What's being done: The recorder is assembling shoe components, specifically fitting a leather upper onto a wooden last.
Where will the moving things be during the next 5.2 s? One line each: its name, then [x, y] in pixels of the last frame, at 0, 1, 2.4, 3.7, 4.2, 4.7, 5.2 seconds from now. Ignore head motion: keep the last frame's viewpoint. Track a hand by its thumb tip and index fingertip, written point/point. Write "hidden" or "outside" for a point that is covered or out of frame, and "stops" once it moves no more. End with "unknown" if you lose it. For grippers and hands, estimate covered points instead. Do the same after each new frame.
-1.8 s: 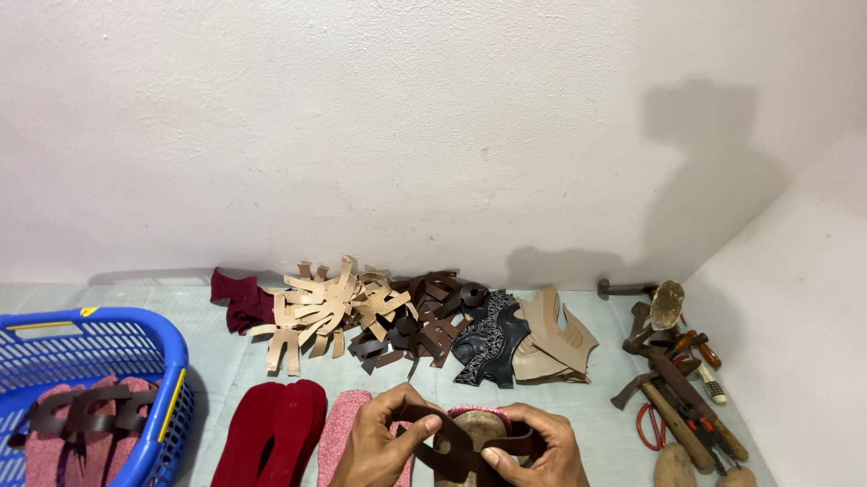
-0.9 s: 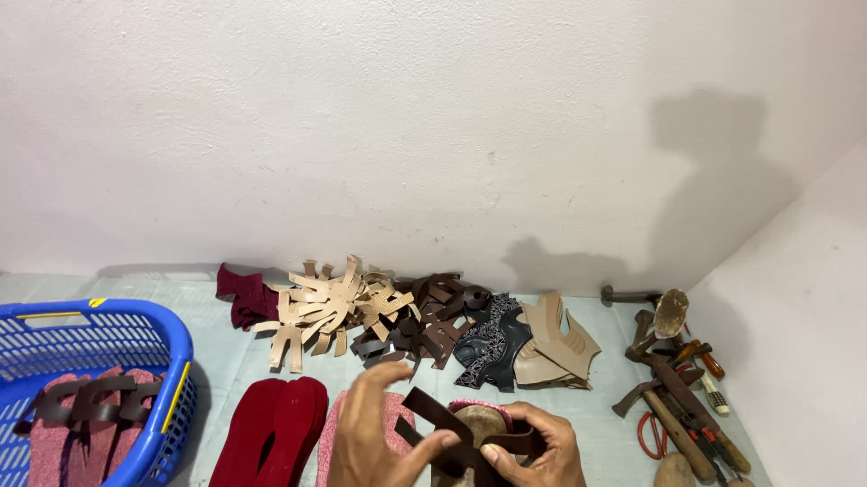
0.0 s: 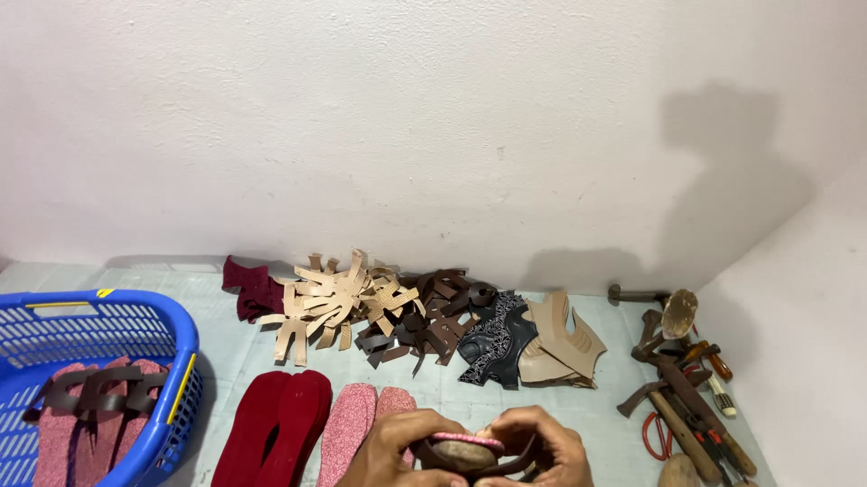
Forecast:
brown leather sandal upper: [467, 468] hidden [443, 441] [455, 432] [454, 440] [469, 448] [464, 448]
pink speckled insole: [466, 440] outside [450, 410] [479, 394] [479, 399] [482, 404] [472, 401]
wooden shoe last: [463, 453] hidden [454, 435] [484, 423] [483, 427] [493, 434] [480, 433]
left hand: [460, 481]/[460, 441] outside/[461, 469] [462, 455]/[456, 419] [424, 409]/[421, 418] [421, 413]/[405, 428] [436, 425]/[430, 428] [443, 429]/[431, 430]
right hand: [482, 472]/[495, 429] [497, 469]/[493, 478] [458, 459]/[469, 418] [489, 440]/[486, 400] [493, 446]/[485, 409] [512, 454]/[487, 425] [496, 452]/[474, 429]

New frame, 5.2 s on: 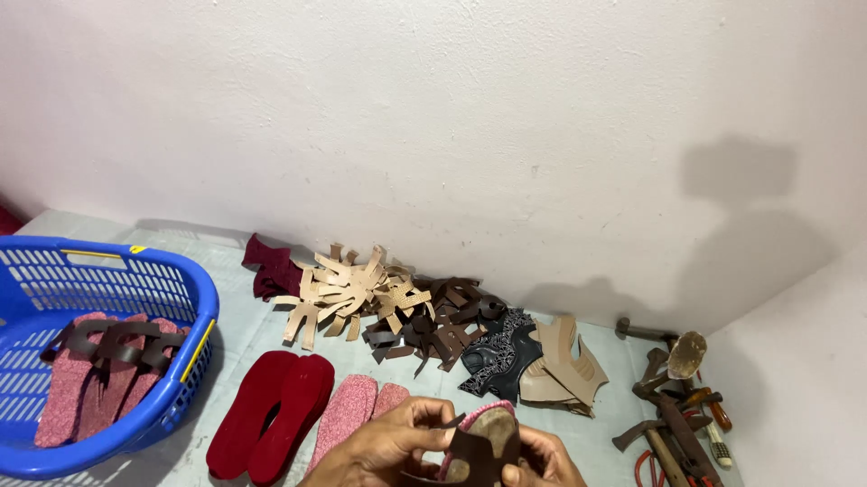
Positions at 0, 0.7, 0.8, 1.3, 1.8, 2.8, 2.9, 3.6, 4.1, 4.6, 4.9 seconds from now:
brown leather sandal upper: [473, 455] [469, 450] [469, 452] [477, 453] [465, 456] [477, 486] outside [434, 452] [426, 466] [426, 483] [426, 486]
pink speckled insole: [486, 410] [477, 402] [477, 404] [462, 423] [429, 420] [450, 477] [451, 479] [444, 424] [465, 453] [526, 460] [527, 461]
wooden shoe last: [489, 442] [478, 441] [479, 444] [461, 442] [466, 459] hidden hidden [463, 473] outside outside outside
left hand: [456, 432]/[443, 431] [442, 418]/[457, 415] [451, 420]/[462, 414] [475, 473]/[467, 430] [442, 464]/[443, 413] [408, 477]/outside [407, 477]/outside [421, 446]/[414, 422] outside/[405, 450] outside/[423, 470] outside/[428, 473]
right hand: [505, 464]/[482, 438] [490, 455]/[479, 428] [486, 456]/[478, 423] [464, 478]/[464, 440] [499, 465]/[500, 442] outside outside/[483, 463] [450, 481]/[481, 410] outside/[463, 404] outside/[453, 407] outside/[451, 409]

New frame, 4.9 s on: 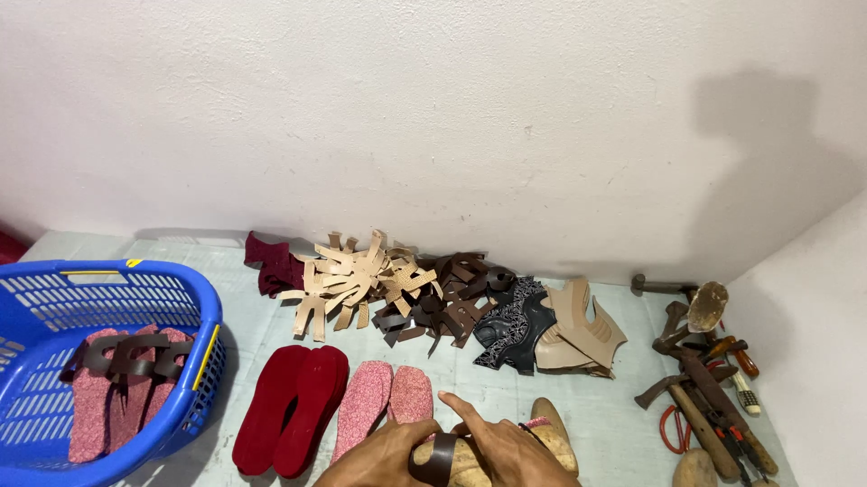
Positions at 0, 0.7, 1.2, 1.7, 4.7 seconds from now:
brown leather sandal upper: [435, 460] [430, 439] [442, 423] [435, 427] [439, 463]
pink speckled insole: [534, 425] [509, 362] [481, 375] [455, 387] hidden
wooden shoe last: [471, 467] [495, 406] [441, 354] [425, 353] [492, 391]
left hand: outside/[437, 448] [442, 469]/[442, 434] [421, 416]/[434, 397] [403, 418]/[427, 408] [450, 477]/[440, 390]
right hand: [468, 473]/[453, 383] [458, 456]/[445, 394] [480, 410]/[481, 396] [487, 420]/[477, 421] [480, 443]/[478, 408]

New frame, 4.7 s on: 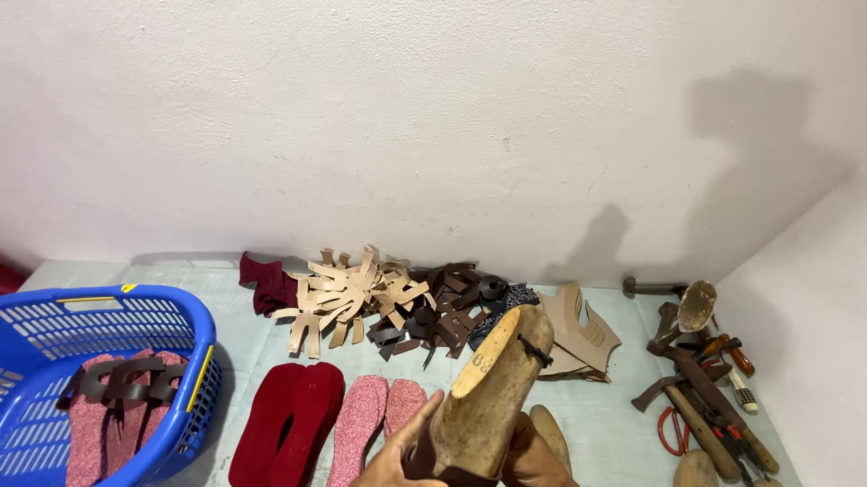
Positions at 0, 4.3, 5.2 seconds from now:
brown leather sandal upper: [436, 468] outside outside
pink speckled insole: hidden [458, 472] outside
wooden shoe last: [488, 395] [529, 461] [508, 440]
left hand: [446, 482]/[436, 395] outside/[411, 469] outside/[449, 427]
right hand: [477, 447]/[475, 412] outside/[545, 464] outside/[459, 474]

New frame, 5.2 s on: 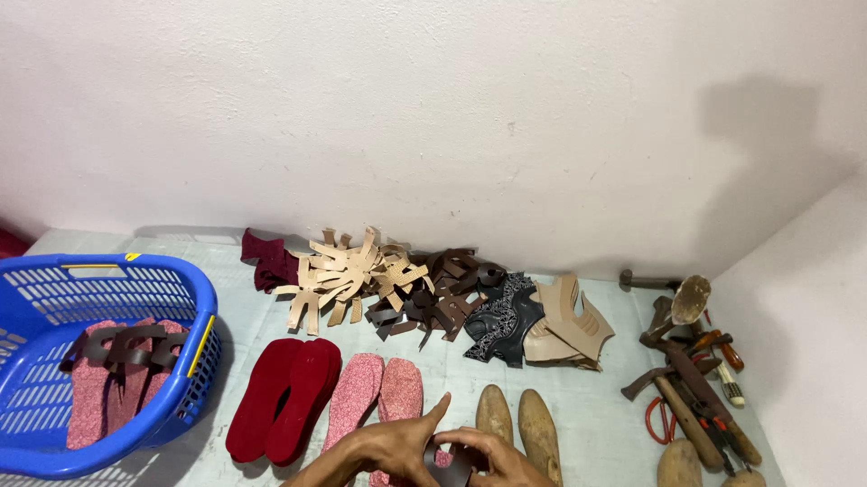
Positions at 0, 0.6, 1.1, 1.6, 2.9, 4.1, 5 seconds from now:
brown leather sandal upper: [451, 465] [456, 416] [411, 412] [281, 386] [99, 325] [95, 339] [95, 339]
pink speckled insole: [446, 461] [453, 409] [411, 425] [281, 414] [87, 371] [96, 376] [96, 376]
pink speckled insole: [401, 395] [401, 395] [401, 395] [401, 395] [401, 395] [401, 395] [402, 416]
left hand: outside/[436, 400] [406, 378]/[426, 389] [394, 466]/[385, 431] [259, 471]/[259, 452] [60, 394]/[63, 376] [188, 455]/[208, 418] [385, 427]/[387, 418]
right hand: [478, 479]/[443, 441] [479, 429]/[478, 389] [431, 434]/[445, 397] [304, 409]/[318, 369] [111, 348]/[131, 315] [201, 430]/[238, 387] [415, 436]/[420, 414]

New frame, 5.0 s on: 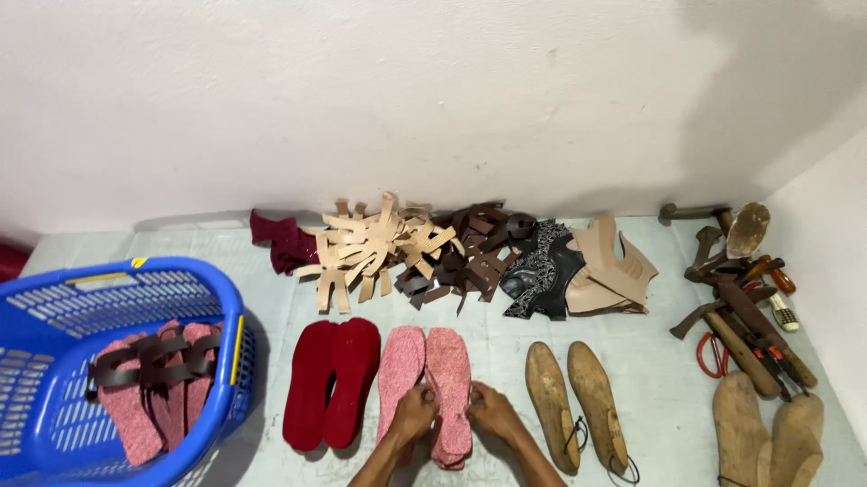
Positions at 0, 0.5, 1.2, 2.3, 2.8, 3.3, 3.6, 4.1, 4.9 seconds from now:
pink speckled insole: [450, 392] [446, 391] [442, 436] [559, 394] [566, 388] [573, 358] [560, 342] [572, 338] [562, 339]
wooden shoe last: [597, 405] [597, 405] [597, 405] [610, 395] [616, 388] [635, 349] [596, 351] [598, 355] [601, 360]
left hand: [435, 405]/[433, 396] [443, 405]/[442, 399] [437, 462]/[438, 420] [551, 407]/[542, 390] [557, 399]/[545, 383] [566, 361]/[554, 351] [554, 352]/[553, 344] [637, 401]/[553, 339] [631, 401]/[551, 345]
right hand: [467, 410]/[466, 386] [457, 415]/[463, 382] outside/[504, 456] [596, 424]/[633, 377] [607, 411]/[645, 366] [641, 398]/[651, 329] [611, 407]/[619, 334] [601, 410]/[615, 339] [608, 425]/[618, 346]

